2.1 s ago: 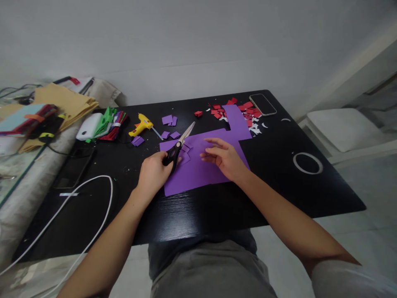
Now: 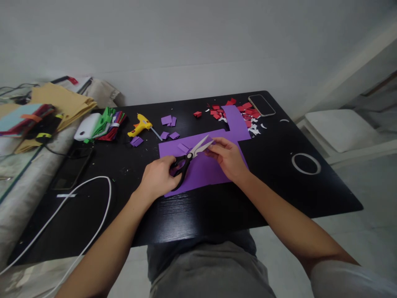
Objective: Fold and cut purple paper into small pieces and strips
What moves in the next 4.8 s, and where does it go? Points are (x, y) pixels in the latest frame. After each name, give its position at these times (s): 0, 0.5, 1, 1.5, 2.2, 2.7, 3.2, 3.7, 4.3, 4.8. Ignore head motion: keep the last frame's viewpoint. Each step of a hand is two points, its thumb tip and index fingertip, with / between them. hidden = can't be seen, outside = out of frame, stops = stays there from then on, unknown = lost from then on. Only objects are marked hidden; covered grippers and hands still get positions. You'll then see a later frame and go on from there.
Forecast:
left hand: (180, 172)/(173, 172) (180, 171)/(174, 172) (179, 170)/(174, 169) (181, 171)/(175, 169) (178, 171)/(176, 164) (178, 167)/(172, 164) (179, 170)/(175, 169) stops
right hand: (208, 145)/(210, 141) (208, 145)/(211, 141) (211, 143)/(214, 138) (210, 147)/(208, 135) (212, 146)/(208, 141) (210, 143)/(211, 133) (207, 145)/(211, 139) stops

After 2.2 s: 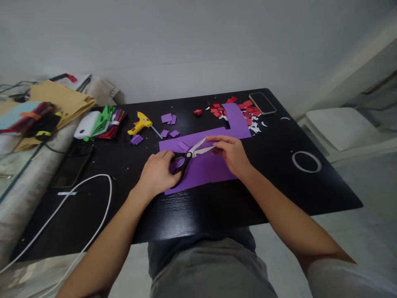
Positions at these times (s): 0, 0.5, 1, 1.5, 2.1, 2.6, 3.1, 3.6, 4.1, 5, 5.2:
black-handled scissors: (189, 155) (184, 149) (189, 153) (189, 154) (190, 154) (190, 155) (189, 154) (189, 154) (188, 155) (178, 144) (169, 141)
left hand: (178, 169)/(176, 163) (178, 165)/(172, 162) (179, 168)/(175, 167) (179, 168)/(174, 166) (182, 168)/(175, 167) (181, 169)/(175, 168) (179, 169)/(174, 172) (180, 168)/(174, 172) (180, 168)/(175, 172) (172, 159)/(167, 166) (166, 155)/(161, 158)
right hand: (213, 144)/(208, 139) (210, 141)/(211, 131) (207, 143)/(211, 137) (208, 143)/(210, 134) (208, 144)/(210, 137) stops

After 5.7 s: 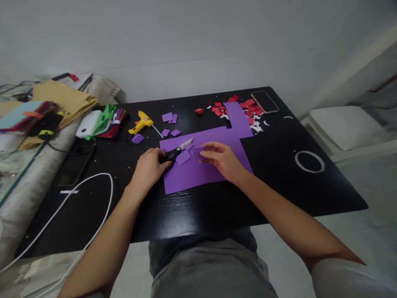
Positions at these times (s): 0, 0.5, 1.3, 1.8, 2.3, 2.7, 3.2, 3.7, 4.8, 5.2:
small purple paper piece: (199, 153) (191, 158) stops
left hand: (169, 162)/(165, 157) (188, 160)/(187, 162) (186, 157)/(184, 162) (189, 161)/(187, 163) (190, 161)/(188, 164) (190, 162)/(187, 165) (192, 162)/(187, 167) (190, 161)/(187, 156) stops
right hand: (201, 153)/(203, 147) (193, 162)/(196, 156) (199, 151)/(200, 150) (194, 162)/(195, 155) (194, 162)/(196, 156) (195, 163)/(195, 156) (195, 162)/(195, 157) (195, 161)/(196, 155) (193, 169)/(190, 157) (194, 167)/(191, 155)

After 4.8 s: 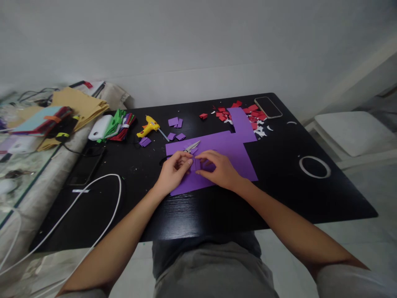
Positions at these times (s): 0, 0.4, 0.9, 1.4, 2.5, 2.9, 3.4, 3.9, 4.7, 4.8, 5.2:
yellow hot glue gun: (150, 127) (150, 127) (150, 127) (150, 127) (150, 127) (150, 127) (150, 127) (150, 127) (140, 110) (139, 110) (168, 152)
small purple paper piece: (196, 164) (196, 163) (197, 161) (196, 162) (197, 163) (197, 163) (196, 164) (200, 160) (205, 155) stops
left hand: (193, 161)/(192, 158) (194, 163)/(192, 158) (196, 165)/(193, 158) (195, 163)/(193, 159) (195, 163)/(194, 159) (196, 163)/(193, 163) (194, 161)/(195, 166) (165, 142)/(167, 143) (143, 121)/(137, 113) (144, 117)/(138, 112) (176, 157)/(173, 160)
right hand: (197, 172)/(195, 160) (198, 170)/(195, 158) (195, 171)/(194, 157) (198, 167)/(201, 160) (198, 163)/(201, 162) (198, 164)/(200, 162) (196, 166)/(200, 163) (199, 162)/(203, 159) (203, 155)/(206, 155) (204, 154)/(207, 154) (207, 151)/(209, 150)

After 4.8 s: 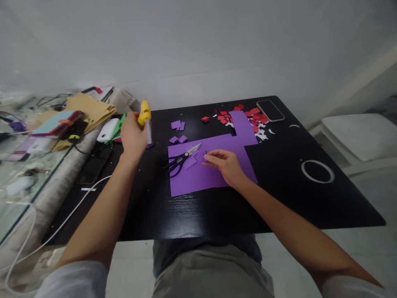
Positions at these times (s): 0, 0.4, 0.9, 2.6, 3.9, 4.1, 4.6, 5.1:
yellow hot glue gun: (144, 114) (170, 154) (177, 157) hidden (181, 162) (181, 162) (178, 156) (185, 160)
left hand: (148, 121)/(143, 117) (177, 159)/(175, 162) (181, 163)/(176, 171) unknown
right hand: (204, 157)/(207, 157) (207, 154)/(210, 153) (205, 156)/(208, 154) (204, 159)/(206, 156) (208, 154)/(210, 152) stops

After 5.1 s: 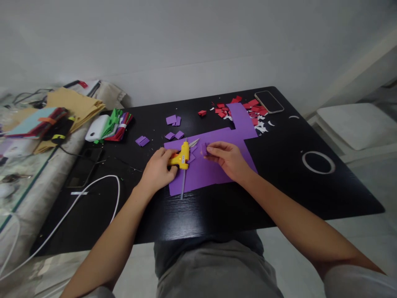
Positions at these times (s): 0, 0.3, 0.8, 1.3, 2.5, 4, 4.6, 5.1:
small purple paper piece: (205, 150) (203, 156) (194, 163) (193, 163) (197, 160) (194, 163) stops
left hand: (173, 166)/(178, 153) (174, 158)/(176, 151) (191, 163)/(190, 166) (189, 165)/(186, 169) (185, 159)/(187, 165) (193, 168)/(188, 171) (193, 167)/(187, 173) (192, 171)/(194, 154)
right hand: (207, 149)/(210, 147) (198, 161)/(206, 155) (191, 171)/(199, 161) (193, 170)/(199, 158) (195, 167)/(197, 157) (194, 167)/(198, 166) (195, 165)/(198, 166) (198, 163)/(197, 159)

